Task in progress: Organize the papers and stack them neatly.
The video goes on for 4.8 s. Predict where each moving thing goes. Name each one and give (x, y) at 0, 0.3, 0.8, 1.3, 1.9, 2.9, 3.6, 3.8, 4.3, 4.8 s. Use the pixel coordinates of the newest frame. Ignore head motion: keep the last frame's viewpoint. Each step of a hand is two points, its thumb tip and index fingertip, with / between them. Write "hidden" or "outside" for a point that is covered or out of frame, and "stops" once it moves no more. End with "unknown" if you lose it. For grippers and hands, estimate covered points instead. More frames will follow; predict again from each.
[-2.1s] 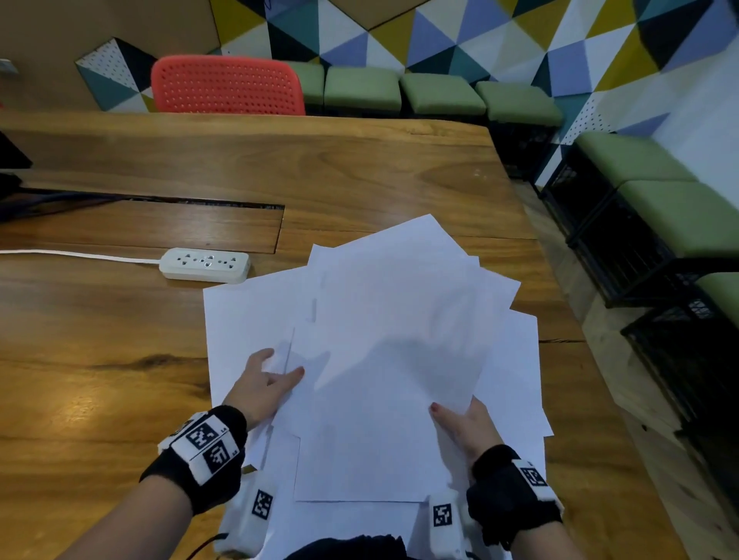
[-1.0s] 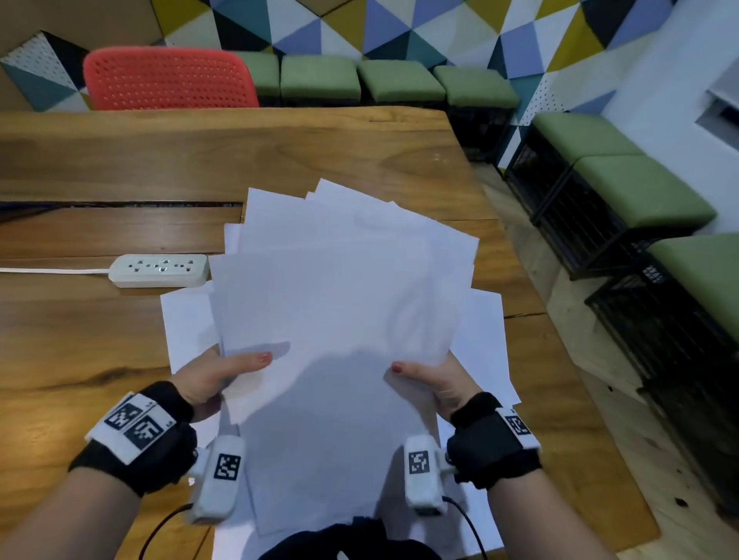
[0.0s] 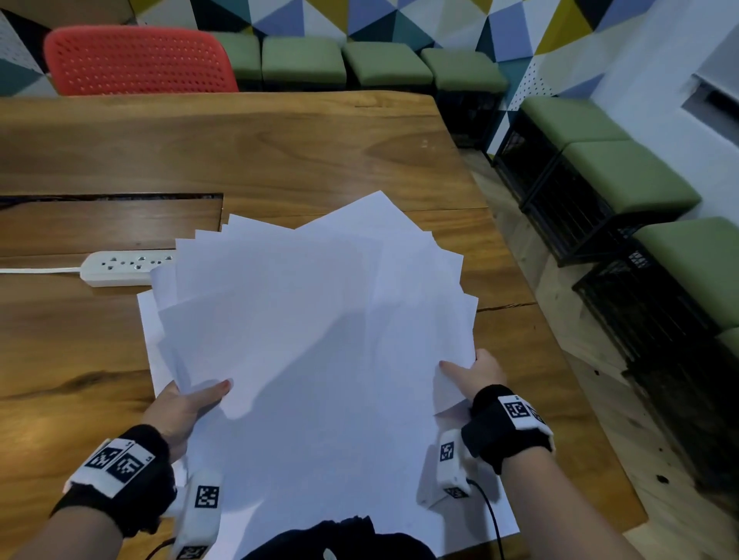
left hand: (229, 385)/(233, 379) (228, 384)/(232, 376) (211, 388)/(221, 391) (207, 389)/(221, 388) (215, 393)/(230, 386) (214, 392)/(228, 382) (222, 396)/(233, 381) (223, 394)/(229, 381) (226, 389)/(220, 374) (226, 390)/(221, 377)
right hand: (444, 362)/(461, 361) (449, 343)/(474, 339) (466, 400)/(475, 379) (446, 376)/(479, 369) (426, 350)/(464, 314) (435, 384)/(452, 367) (428, 369)/(427, 356) (454, 358)/(449, 347) (490, 337)/(478, 327) (507, 305)/(488, 298)

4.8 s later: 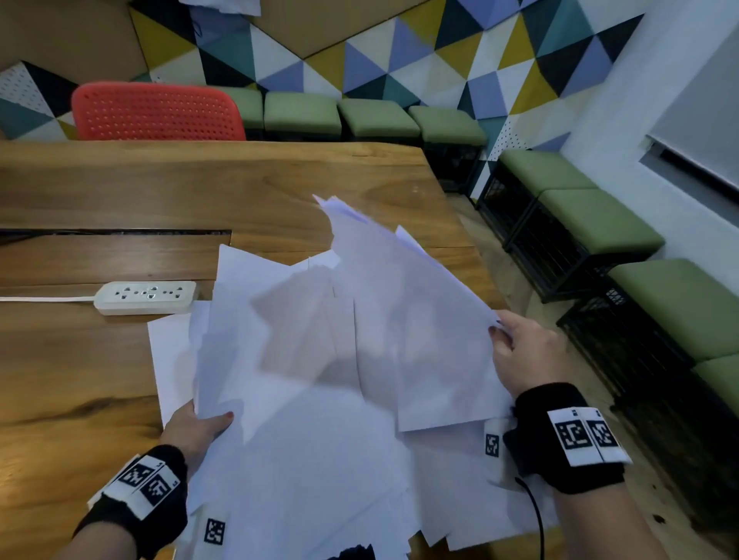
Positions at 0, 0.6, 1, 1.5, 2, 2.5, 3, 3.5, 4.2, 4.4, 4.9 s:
stack of white paper sheets: (335, 398) (357, 344) (344, 307) (322, 358) (305, 384) (298, 382) (304, 386) (301, 387) (309, 388) (308, 390) (316, 393)
left hand: (231, 416)/(226, 403) (231, 417)/(226, 408) (234, 417)/(229, 410) (232, 410)/(224, 409) (214, 371)/(221, 394) (227, 402)/(214, 398) (228, 387)/(208, 396) (225, 396)/(207, 396) (229, 398)/(215, 393) (230, 395)/(215, 393) (237, 389)/(244, 386)
right hand: (496, 330)/(479, 324) (563, 253)/(551, 242) (493, 223)/(476, 220) (420, 345)/(412, 343) (390, 398)/(385, 397) (370, 424)/(386, 369) (434, 416)/(438, 396) (466, 404)/(484, 393) (401, 444)/(422, 423) (399, 456)/(415, 442) (389, 443)/(407, 435)

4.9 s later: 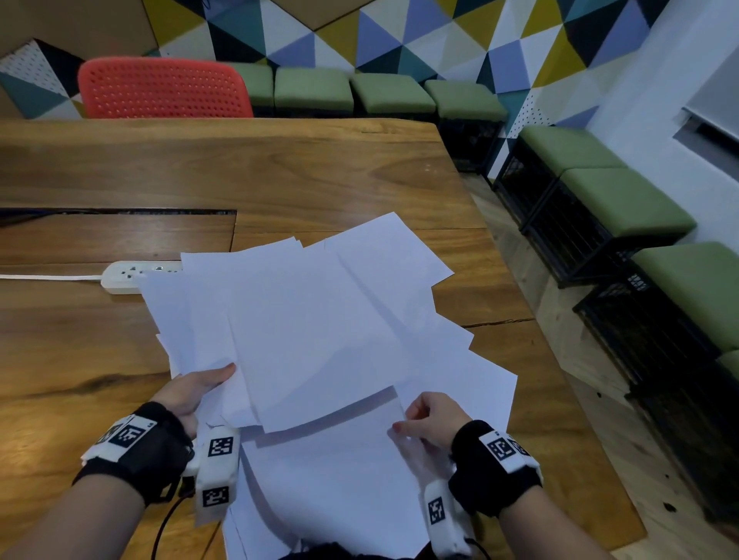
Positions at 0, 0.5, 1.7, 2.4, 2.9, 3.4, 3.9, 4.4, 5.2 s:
stack of white paper sheets: (318, 375) (325, 375) (316, 370) (295, 367) (318, 378) (324, 381) (317, 379) (310, 375) (302, 352)
left hand: (239, 369)/(247, 367) (250, 390)/(254, 375) (248, 374)/(250, 360) (246, 394)/(256, 384) (243, 392)/(246, 377) (240, 395)/(247, 382) (240, 396)/(246, 375) (250, 396)/(255, 377) (232, 381)/(234, 365)
right hand: (391, 427)/(409, 420) (418, 382)/(419, 384) (361, 386)/(375, 384) (390, 343)/(387, 340) (427, 391)/(449, 376) (452, 366)/(461, 366) (422, 366)/(424, 367) (367, 396)/(357, 379) (393, 388)/(399, 346)

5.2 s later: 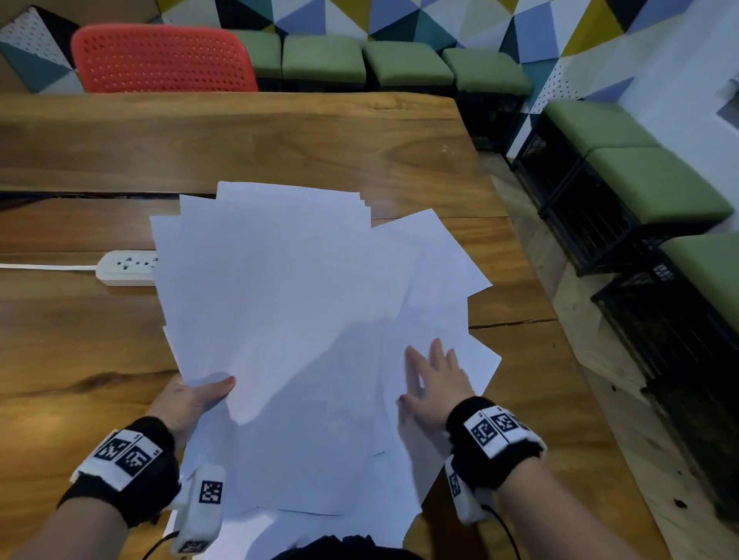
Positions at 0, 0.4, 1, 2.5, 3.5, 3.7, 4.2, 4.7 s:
stack of white paper sheets: (306, 352) (326, 352) (305, 345) (296, 355) (300, 374) (307, 375) (334, 357) (354, 311)
left hand: (232, 382)/(234, 364) (275, 384)/(272, 361) (236, 381)/(242, 364) (242, 381)/(246, 363) (240, 398)/(242, 379) (234, 397)/(235, 378) (239, 398)/(238, 378) (242, 399)/(245, 380)
right hand: (402, 392)/(409, 346) (425, 345)/(442, 327) (442, 295)/(447, 271) (420, 281)/(425, 279) (414, 360)/(416, 345) (456, 348)/(455, 337) (549, 302)/(542, 297) (603, 219)/(601, 223)

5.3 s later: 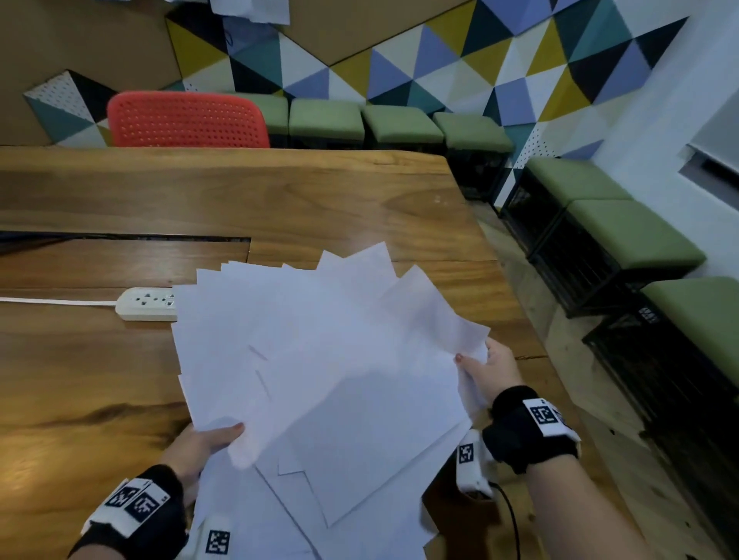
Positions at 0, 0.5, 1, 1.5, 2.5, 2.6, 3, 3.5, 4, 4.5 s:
stack of white paper sheets: (323, 398) (314, 410) (311, 407) (312, 408) (348, 400) (351, 388) (358, 413) (354, 402) (357, 420) (354, 416)
left hand: (245, 431)/(252, 417) (255, 415)/(260, 411) (253, 400)/(264, 406) (257, 432)/(259, 416) (297, 416)/(300, 413) (312, 422)/(309, 421) (256, 400)/(262, 402) (247, 339)/(259, 338) (265, 388)/(249, 379) (271, 342)/(275, 349)
right hand: (457, 355)/(455, 343) (420, 374)/(440, 365) (411, 390)/(408, 371) (413, 377)/(435, 354) (410, 406)/(409, 404) (415, 405)/(420, 417) (411, 417)/(420, 413) (415, 424)/(418, 421) (405, 418)/(419, 420) (411, 427)/(419, 420)

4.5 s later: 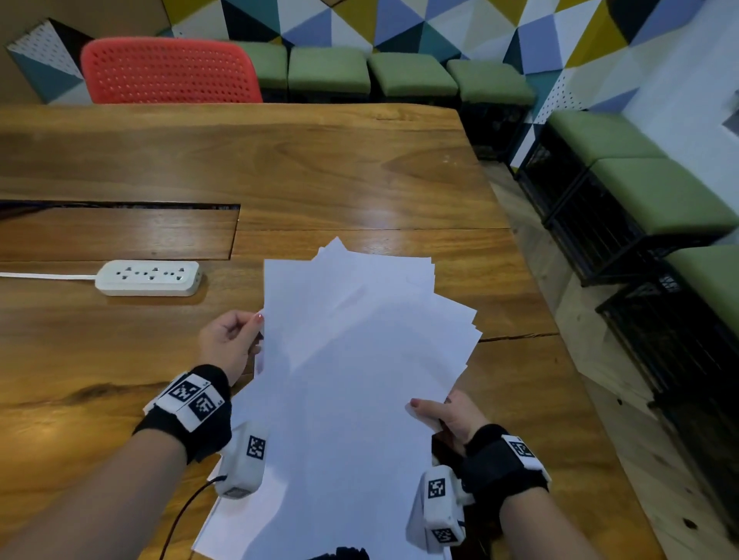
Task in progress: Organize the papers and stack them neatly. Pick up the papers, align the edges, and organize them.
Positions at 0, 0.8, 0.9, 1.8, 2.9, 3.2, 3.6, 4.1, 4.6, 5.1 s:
stack of white paper sheets: (346, 398) (337, 388) (339, 392) (339, 386) (327, 355) (335, 175) (355, 178) (333, 204) (321, 243) (337, 138)
left hand: (258, 320)/(261, 328) (225, 294)/(228, 288) (254, 322)/(259, 308) (230, 322)/(243, 326) (269, 355)/(262, 344) (242, 261)/(242, 241) (270, 313)/(266, 299) (201, 348)/(232, 281) (234, 335)/(225, 285) (228, 274)/(207, 261)
right hand: (408, 409)/(416, 402) (407, 408)/(412, 397) (408, 410)/(410, 394) (412, 408)/(408, 393) (403, 352)/(399, 332) (437, 270)/(448, 242) (411, 339)/(424, 302) (419, 329)/(441, 292) (415, 344)/(452, 291) (409, 290)/(449, 277)

